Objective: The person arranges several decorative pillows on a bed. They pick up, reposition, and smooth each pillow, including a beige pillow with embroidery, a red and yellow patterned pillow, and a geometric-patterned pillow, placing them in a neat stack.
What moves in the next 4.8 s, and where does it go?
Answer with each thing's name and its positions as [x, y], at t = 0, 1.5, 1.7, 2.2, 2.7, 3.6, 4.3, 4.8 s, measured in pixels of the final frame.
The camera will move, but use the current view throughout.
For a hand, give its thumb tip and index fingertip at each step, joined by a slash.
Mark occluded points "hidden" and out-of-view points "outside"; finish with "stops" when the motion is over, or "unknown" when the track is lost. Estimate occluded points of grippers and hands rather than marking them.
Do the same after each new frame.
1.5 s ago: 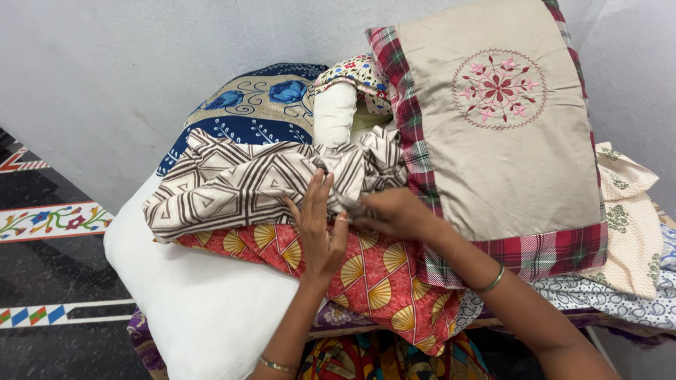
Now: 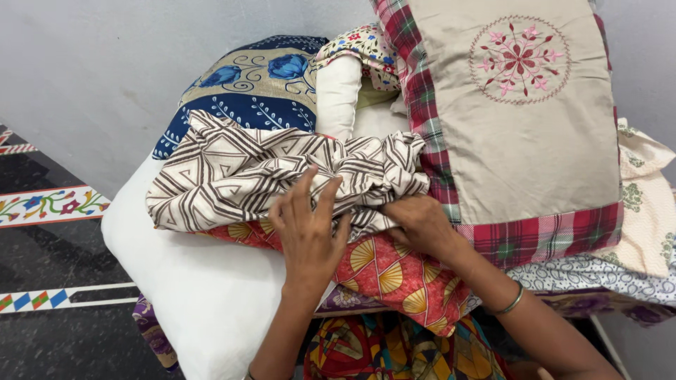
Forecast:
brown and white geometric pillowcase: [285, 177] [214, 87] [190, 122] [237, 177] [376, 236] [287, 156] [223, 149] [206, 139]
red pillow with yellow fan pattern: [364, 264] [364, 264] [364, 264] [364, 264] [364, 264] [364, 264] [364, 264] [324, 215]
left hand: [348, 218]/[334, 180] [141, 105]/[153, 98] [89, 129]/[84, 125] [271, 247]/[260, 238] [388, 326]/[391, 292] [172, 95]/[167, 107] [301, 198]/[268, 146] [285, 183]/[289, 146]
right hand: [390, 227]/[391, 216] [343, 75]/[328, 46] [336, 121]/[333, 118] [354, 175]/[356, 171] [366, 167]/[367, 144] [372, 160]/[371, 144] [334, 284]/[328, 216] [340, 240]/[328, 198]

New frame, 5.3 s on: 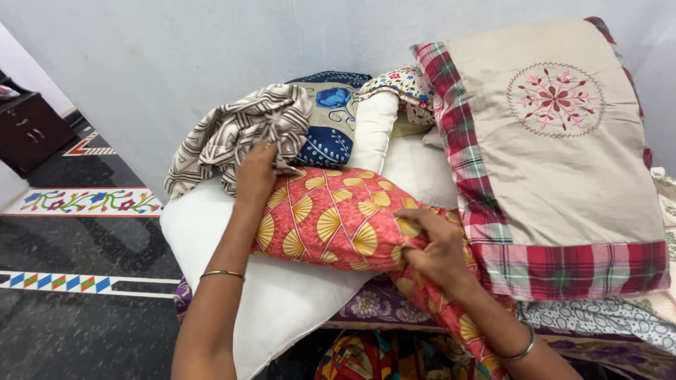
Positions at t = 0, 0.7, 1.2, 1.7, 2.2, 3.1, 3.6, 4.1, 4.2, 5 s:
red pillow with yellow fan pattern: [364, 227] [319, 232] [336, 134] [439, 192] [445, 190] stops
left hand: [266, 161]/[274, 142] [197, 181]/[212, 172] [195, 165]/[181, 135] [416, 226]/[401, 184] [348, 206]/[320, 170] [338, 170]/[326, 145] [341, 182]/[328, 157] [342, 205]/[323, 172] [342, 205]/[324, 173] [349, 241]/[335, 207]
right hand: [412, 245]/[402, 212] [398, 224]/[408, 203] [376, 159]/[386, 154] [448, 228]/[446, 197] [509, 160]/[531, 124] [498, 127]/[516, 84] [489, 141]/[501, 111] [318, 214]/[326, 168] [317, 207]/[325, 163] [357, 241]/[358, 205]

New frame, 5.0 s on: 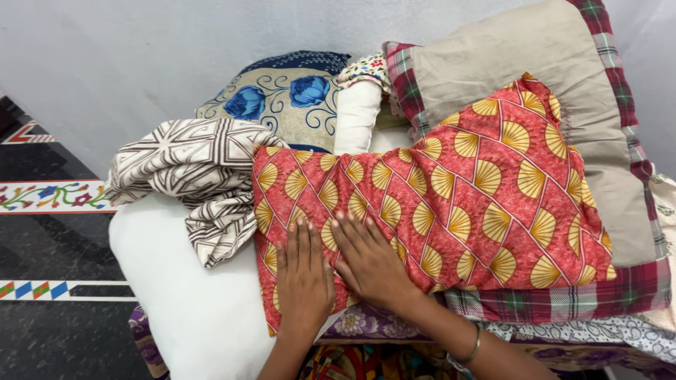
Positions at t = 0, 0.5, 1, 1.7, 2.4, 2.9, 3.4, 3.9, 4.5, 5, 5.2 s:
red pillow with yellow fan pattern: [428, 211] [428, 211] [428, 211] [428, 211] [423, 206] [441, 210] [446, 218] stops
left hand: [327, 259]/[311, 224] [334, 257]/[311, 220] [363, 247]/[340, 213] [401, 225]/[381, 193] [414, 220]/[396, 184] [412, 234]/[393, 192] [400, 228]/[380, 196] [330, 232]/[326, 206] [327, 235]/[307, 205] [338, 265]/[313, 237] [341, 266]/[313, 238]
right hand: [336, 260]/[336, 221] [374, 224]/[395, 185] [448, 221]/[453, 193] [463, 178]/[488, 142] [447, 123]/[474, 117] [526, 127]/[558, 134] [497, 117]/[521, 130] [369, 179]/[378, 148] [300, 184]/[320, 148] [308, 216]/[314, 180] [310, 215]/[314, 183]

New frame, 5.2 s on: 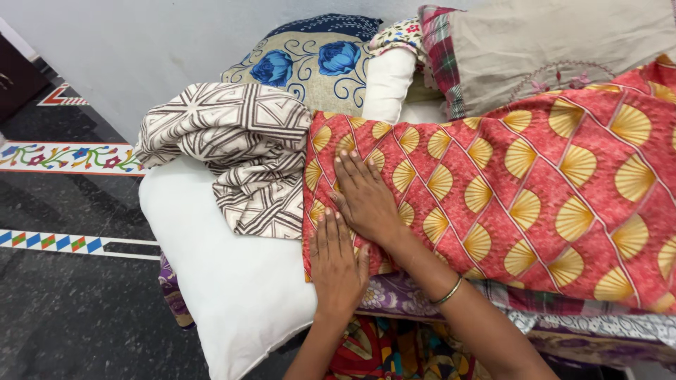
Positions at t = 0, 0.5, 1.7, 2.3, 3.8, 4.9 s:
left hand: [365, 245]/[338, 215] [352, 247]/[342, 230] [346, 254]/[342, 241] [347, 235]/[344, 235] [352, 241]/[350, 240] [355, 237]/[354, 242]
right hand: [335, 192]/[340, 159] [333, 205]/[340, 167] [357, 253]/[352, 226] [371, 246]/[367, 223] [334, 211]/[340, 172] [352, 212]/[356, 178]

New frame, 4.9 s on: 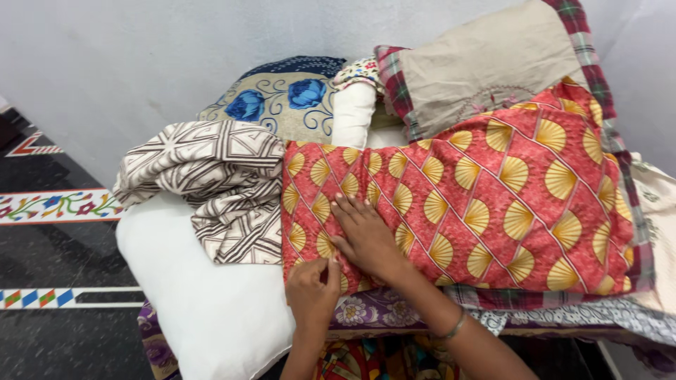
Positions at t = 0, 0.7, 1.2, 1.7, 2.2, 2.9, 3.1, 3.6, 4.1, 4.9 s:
left hand: [335, 257]/[335, 262] [400, 231]/[387, 198] [442, 217]/[413, 184] [461, 223]/[430, 185] [459, 225]/[432, 188] [457, 191]/[434, 155] [444, 180]/[418, 148] [403, 180]/[374, 155] [341, 182]/[325, 158] [343, 201]/[327, 176]
right hand: [331, 234]/[333, 201] [394, 196]/[394, 178] [479, 189]/[481, 178] [493, 190]/[511, 156] [496, 193]/[518, 160] [498, 166]/[510, 138] [499, 162]/[515, 133] [488, 172]/[511, 137] [355, 200]/[355, 169] [347, 204]/[349, 178]

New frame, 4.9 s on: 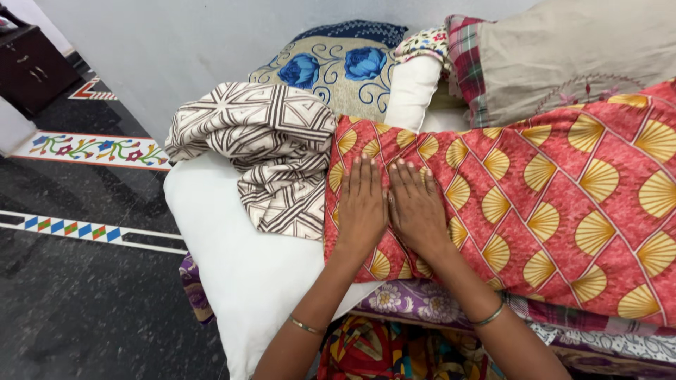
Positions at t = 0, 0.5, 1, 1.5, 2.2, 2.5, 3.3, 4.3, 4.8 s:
brown and white geometric pillowcase: [262, 146] [262, 146] [262, 146] [262, 146] [259, 147] [262, 149] [256, 123] [239, 142] [237, 163]
red pillow with yellow fan pattern: [502, 206] [502, 206] [502, 206] [502, 206] [486, 224] [480, 223] [475, 222] [493, 226] [475, 228]
left hand: [385, 191]/[372, 163] [384, 225]/[374, 196] [355, 230]/[357, 217] [272, 201]/[268, 192] [295, 190]/[274, 164] [260, 158]/[222, 132] [222, 39]/[178, 30] [257, 194]/[240, 163] [263, 237]/[250, 212]
right hand: [390, 196]/[395, 168] [390, 230]/[391, 206] [366, 300]/[369, 236] [386, 282]/[366, 235] [405, 291]/[374, 251] [403, 291]/[377, 251] [405, 291]/[379, 255] [402, 301]/[381, 260] [283, 202]/[293, 158]

